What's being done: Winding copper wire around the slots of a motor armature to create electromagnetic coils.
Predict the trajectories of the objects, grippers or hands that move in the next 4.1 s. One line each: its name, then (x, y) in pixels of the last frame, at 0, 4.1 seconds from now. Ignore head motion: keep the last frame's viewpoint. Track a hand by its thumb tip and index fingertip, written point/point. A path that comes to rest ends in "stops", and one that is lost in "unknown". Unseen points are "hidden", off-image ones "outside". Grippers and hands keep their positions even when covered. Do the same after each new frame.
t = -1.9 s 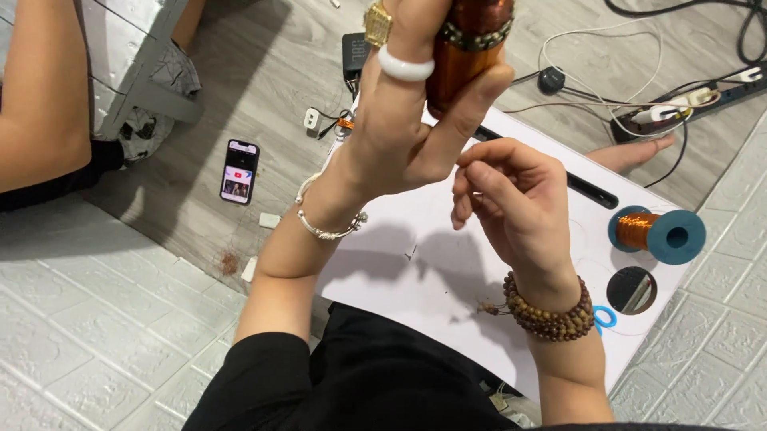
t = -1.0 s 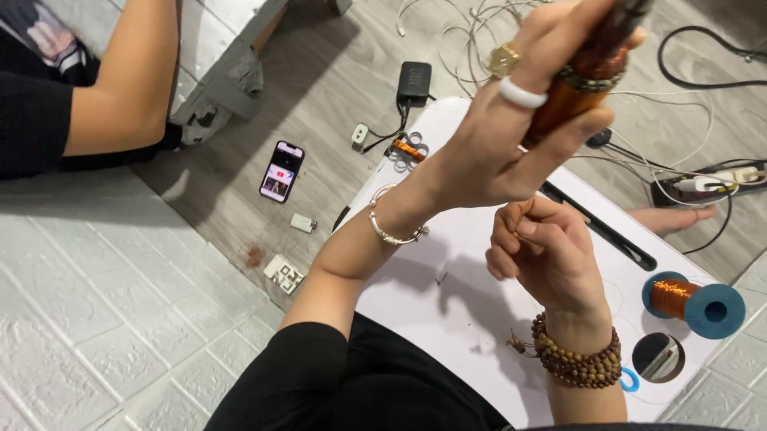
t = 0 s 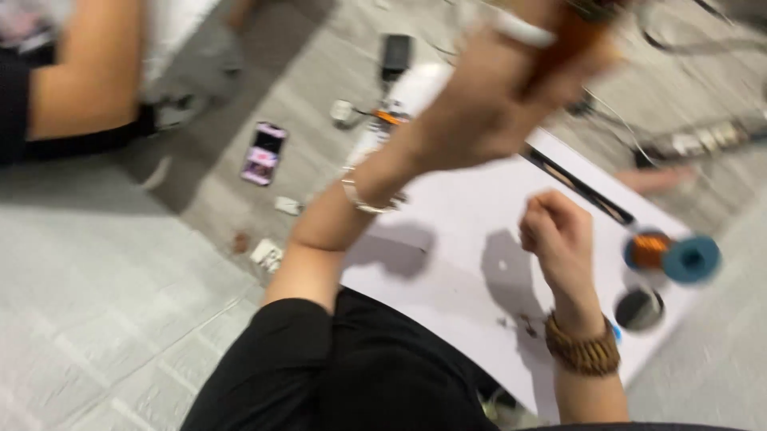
copper-wound motor armature: (573, 34) (536, 52)
left hand: (593, 51)/(575, 54) (552, 61)/(558, 50)
right hand: (528, 213)/(532, 223) outside

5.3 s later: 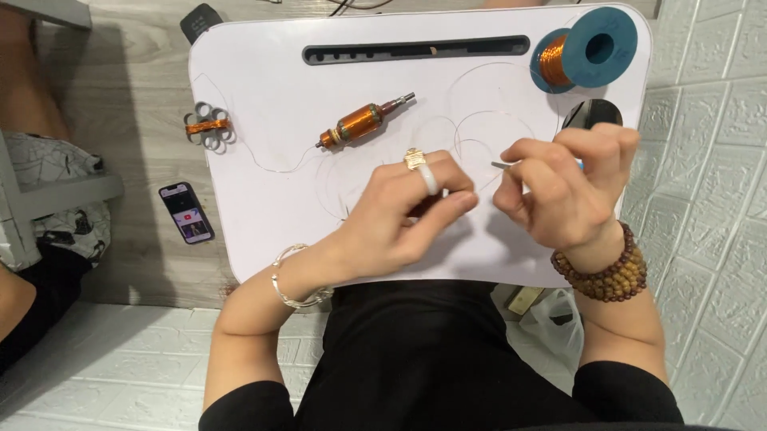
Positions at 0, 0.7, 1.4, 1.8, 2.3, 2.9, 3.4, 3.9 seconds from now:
loose strand of thin copper wire: (467, 150) (383, 194) (493, 232) (466, 169) (424, 162) (429, 179) (400, 198) (350, 240)
left hand: (469, 198)/(465, 204) (333, 243)/(334, 256) (499, 265)/(478, 197) (489, 221)/(493, 206) (478, 213)/(484, 209) (450, 212)/(454, 213) (379, 230)/(382, 227) (319, 290)/(326, 288)
right hand: (527, 163)/(525, 171) (621, 125)/(627, 125) (546, 198)/(565, 193) (536, 202)/(542, 181) (498, 208)/(503, 213) (551, 193)/(553, 196) (662, 175)/(661, 176) (670, 172)/(651, 173)

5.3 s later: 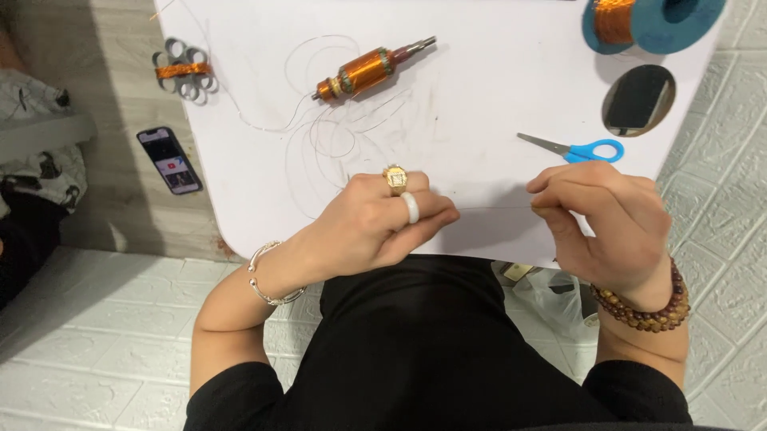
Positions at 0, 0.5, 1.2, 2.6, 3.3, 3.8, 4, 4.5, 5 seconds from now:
loose strand of thin copper wire: (350, 138) (344, 144) (329, 152) (356, 143) (348, 142) (336, 136) (343, 131) (356, 135) (353, 143)
left hand: (451, 215)/(451, 211) (375, 202)/(386, 199) (384, 252)/(393, 226) (444, 211)/(435, 181) (423, 209)/(432, 180) (403, 197)/(417, 167) (403, 199)/(411, 171) (406, 206)/(409, 202) (394, 224)/(388, 218)
right hand: (546, 190)/(545, 197) (541, 168)/(537, 156) (431, 201)/(431, 207) (605, 186)/(599, 184) (444, 206)/(444, 198) (416, 197)/(418, 184) (420, 195)/(417, 191) (422, 200)/(412, 206) (449, 199)/(450, 215)

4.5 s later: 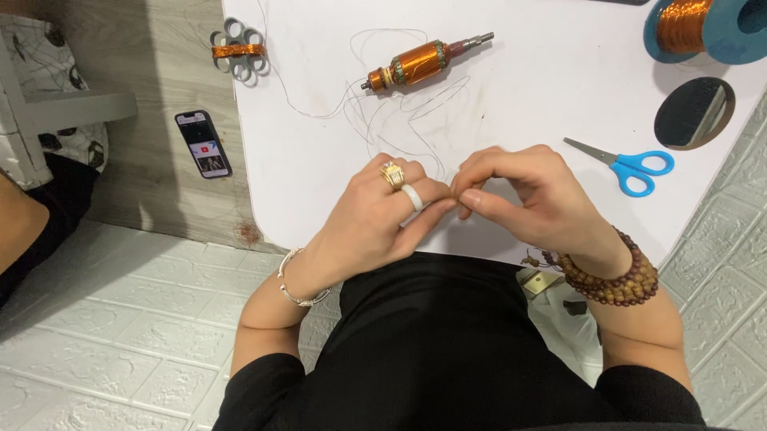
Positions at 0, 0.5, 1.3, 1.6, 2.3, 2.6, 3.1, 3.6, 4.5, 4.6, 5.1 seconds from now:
copper-wound motor armature: (419, 63) (419, 63) (419, 63) (419, 63) (419, 63) (419, 63) (441, 65) (448, 64) stops
loose strand of thin copper wire: (401, 126) (397, 134) (372, 179) (413, 176) (384, 110) (332, 93) (349, 66) (357, 47) (357, 53) stops
left hand: (445, 200)/(449, 197) (432, 218)/(426, 212) (340, 229)/(329, 235) (357, 247)/(338, 240) (479, 146)/(485, 138) (365, 116)/(367, 112) (397, 122)/(395, 106) (396, 79)/(401, 75) (402, 84)/(403, 74) stops
right hand: (462, 195)/(452, 201) (487, 198)/(489, 213) (724, 138)/(716, 139) (634, 155)/(609, 160) (528, 126)/(533, 134) (459, 80)/(457, 38) (451, 78)/(446, 42) (460, 74)/(462, 39) (463, 77)/(471, 50) stops

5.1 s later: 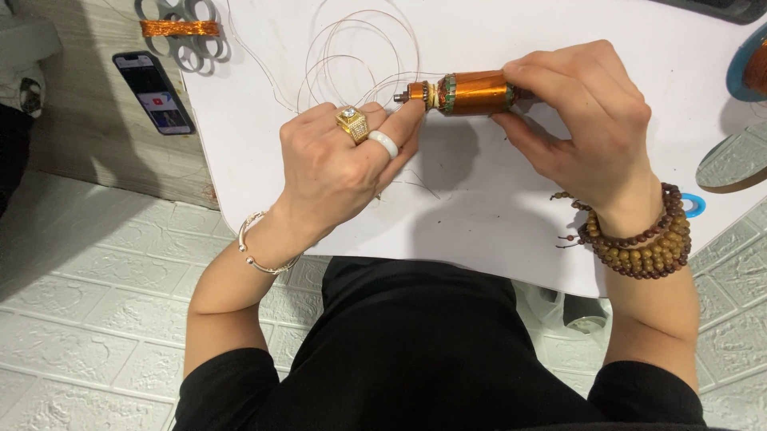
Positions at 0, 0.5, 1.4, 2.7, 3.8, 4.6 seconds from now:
loose strand of thin copper wire: (360, 66) (356, 65) (359, 60) (355, 58) (352, 27) (346, 27)
left hand: (408, 107)/(418, 99) (422, 101)/(440, 89) (430, 116)/(432, 93) (441, 106)/(447, 86) (448, 100)/(450, 86) (430, 91)/(429, 80)
right hand: (491, 99)/(512, 71) (490, 102)/(507, 75) (495, 106)/(512, 73) (492, 103)/(513, 72) (513, 102)/(515, 101) (510, 104)/(512, 98)

